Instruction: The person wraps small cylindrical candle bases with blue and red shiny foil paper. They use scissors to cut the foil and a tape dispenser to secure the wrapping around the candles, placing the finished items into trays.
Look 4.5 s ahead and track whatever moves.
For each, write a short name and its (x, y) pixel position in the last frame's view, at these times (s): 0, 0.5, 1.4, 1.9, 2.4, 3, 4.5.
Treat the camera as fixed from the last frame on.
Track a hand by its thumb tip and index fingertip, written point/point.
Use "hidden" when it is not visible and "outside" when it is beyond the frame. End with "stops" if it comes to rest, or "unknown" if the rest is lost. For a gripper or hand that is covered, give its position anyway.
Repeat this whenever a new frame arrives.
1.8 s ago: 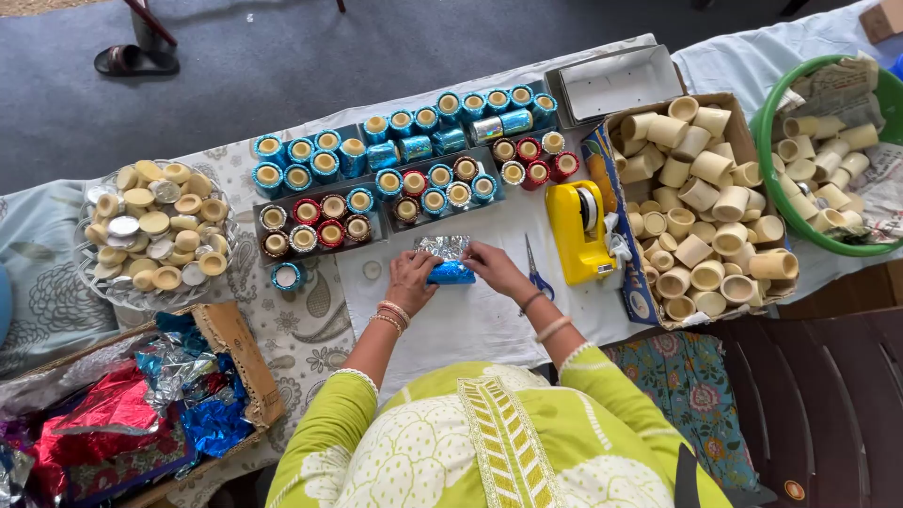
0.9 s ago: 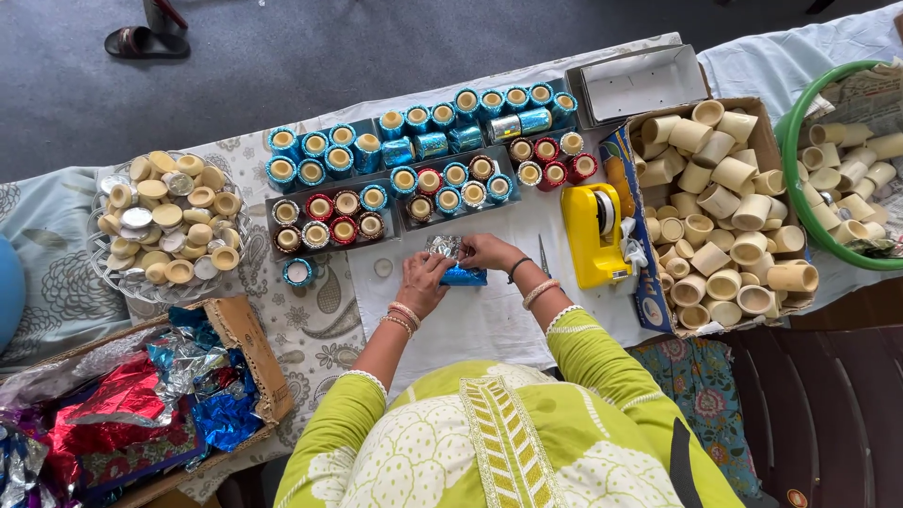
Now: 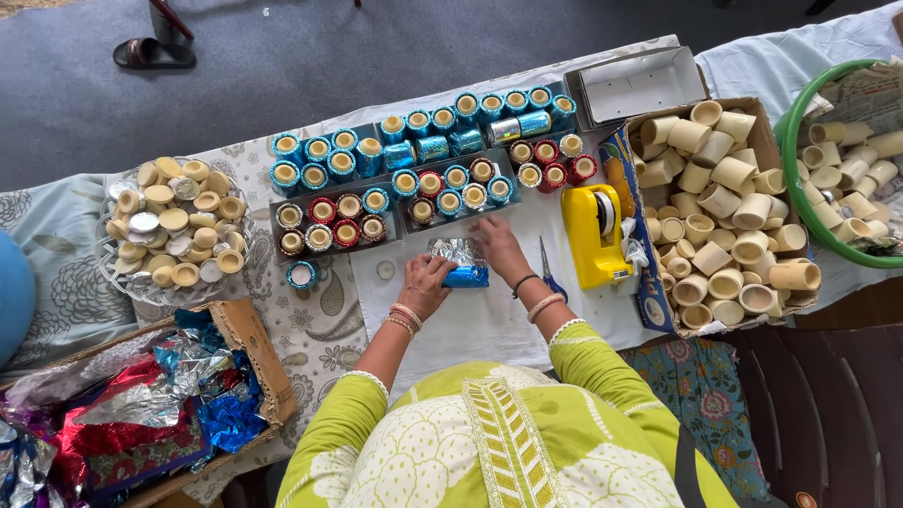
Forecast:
left hand: (448, 292)/(456, 266) (448, 293)/(455, 265) (449, 294)/(454, 261) (434, 266)/(443, 246) (429, 272)/(437, 270) (446, 288)/(450, 272) (453, 282)/(450, 268)
right hand: (478, 241)/(474, 232) (461, 251)/(460, 244) (464, 275)/(464, 270) (462, 285)/(460, 268) (462, 284)/(461, 267) (462, 283)/(463, 270) (623, 262)/(629, 260)

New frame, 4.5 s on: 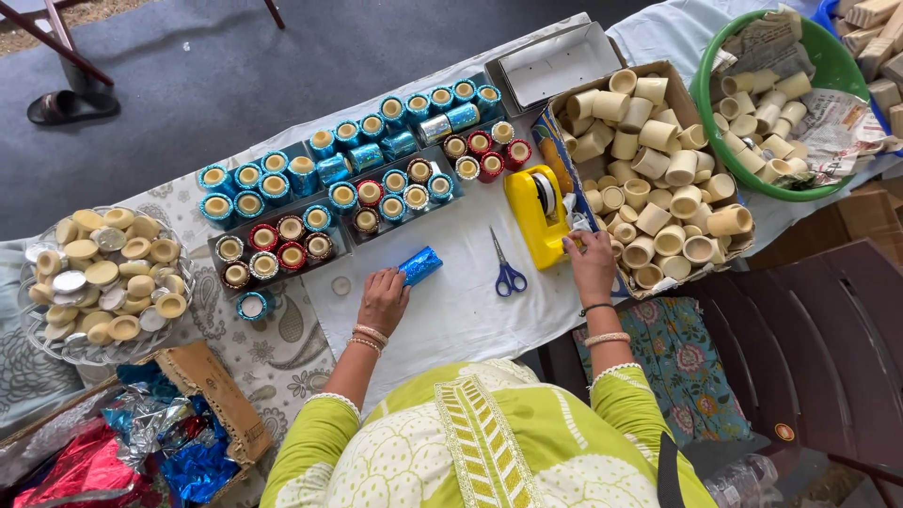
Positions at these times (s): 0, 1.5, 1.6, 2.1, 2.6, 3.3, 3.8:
right hand: (568, 239)/(573, 237) (571, 256)/(571, 257) (572, 256)/(570, 257) (467, 293)/(467, 291) (411, 269)/(413, 272) (412, 273)/(428, 257) (416, 271)/(412, 256)

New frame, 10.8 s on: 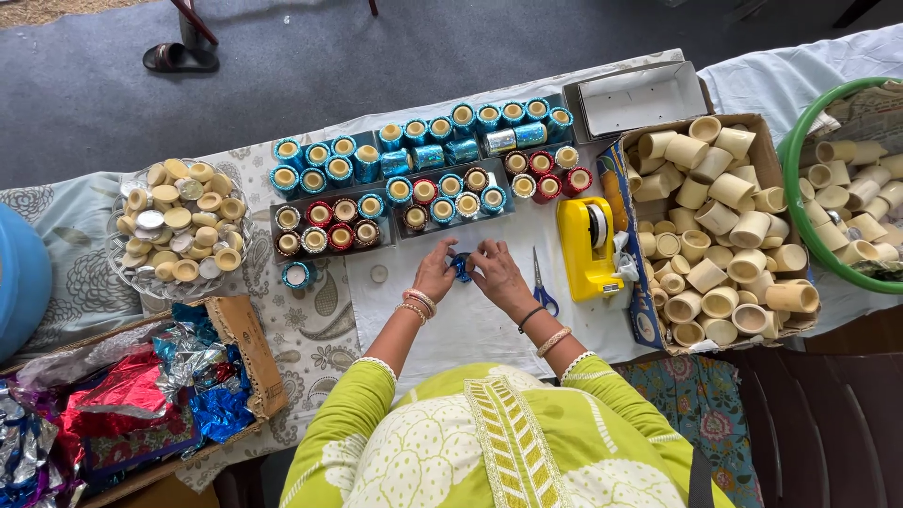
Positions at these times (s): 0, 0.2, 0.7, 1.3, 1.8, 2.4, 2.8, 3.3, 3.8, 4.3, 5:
right hand: (471, 275)/(472, 267) (468, 280)/(470, 264) (465, 284)/(471, 266) (477, 269)/(469, 264) (470, 277)/(469, 264) (466, 269)/(468, 247) (464, 266)/(472, 243) (470, 262)/(473, 246) (469, 261)/(472, 246) (472, 257)/(472, 248) (470, 263)/(464, 241)

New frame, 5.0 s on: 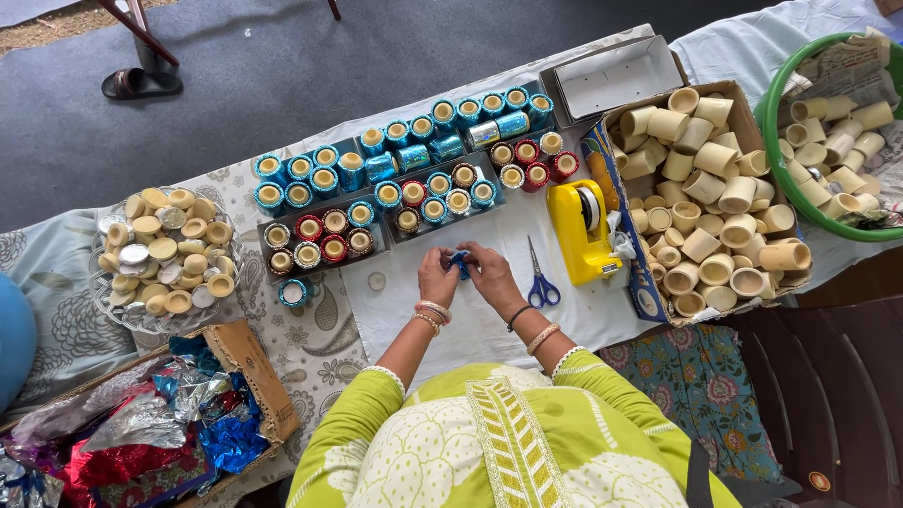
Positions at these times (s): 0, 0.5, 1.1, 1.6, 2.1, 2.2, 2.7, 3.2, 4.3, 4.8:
left hand: (455, 263)/(450, 254) (456, 263)/(453, 260) (454, 275)/(462, 261) (455, 273)/(452, 255) (454, 275)/(456, 256) (455, 274)/(455, 254) (453, 273)/(459, 256) (448, 276)/(465, 263) (454, 283)/(467, 261) (453, 285)/(470, 260)
right hand: (470, 266)/(461, 244) (468, 262)/(464, 245) (470, 262)/(461, 247) (464, 258)/(460, 251) (467, 259)/(463, 253) (466, 262)/(462, 255) (466, 269)/(462, 263) (489, 258)/(482, 254) (622, 266)/(626, 256) (612, 252)/(618, 248)

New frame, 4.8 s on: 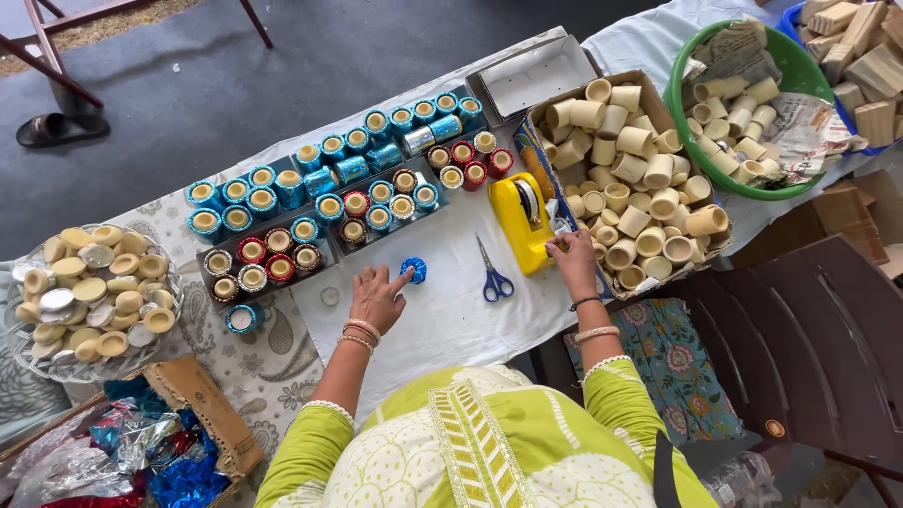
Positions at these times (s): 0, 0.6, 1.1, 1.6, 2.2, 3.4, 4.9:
blue foil-wrapped cylindrical candle base: (413, 270) (413, 272) (411, 272) (408, 274) (404, 276) (408, 267) (416, 288)
left hand: (398, 297)/(412, 271) (395, 299)/(412, 274) (395, 302)/(410, 273) (392, 304)/(404, 274) (397, 307)/(402, 291) (406, 281)/(394, 251) (409, 293)/(411, 284)
right hand: (549, 244)/(554, 240) (559, 256)/(566, 254) (537, 282)/(539, 279) (424, 269)/(425, 268) (407, 276)/(410, 270) (444, 271)/(440, 259) (433, 292)/(415, 274)

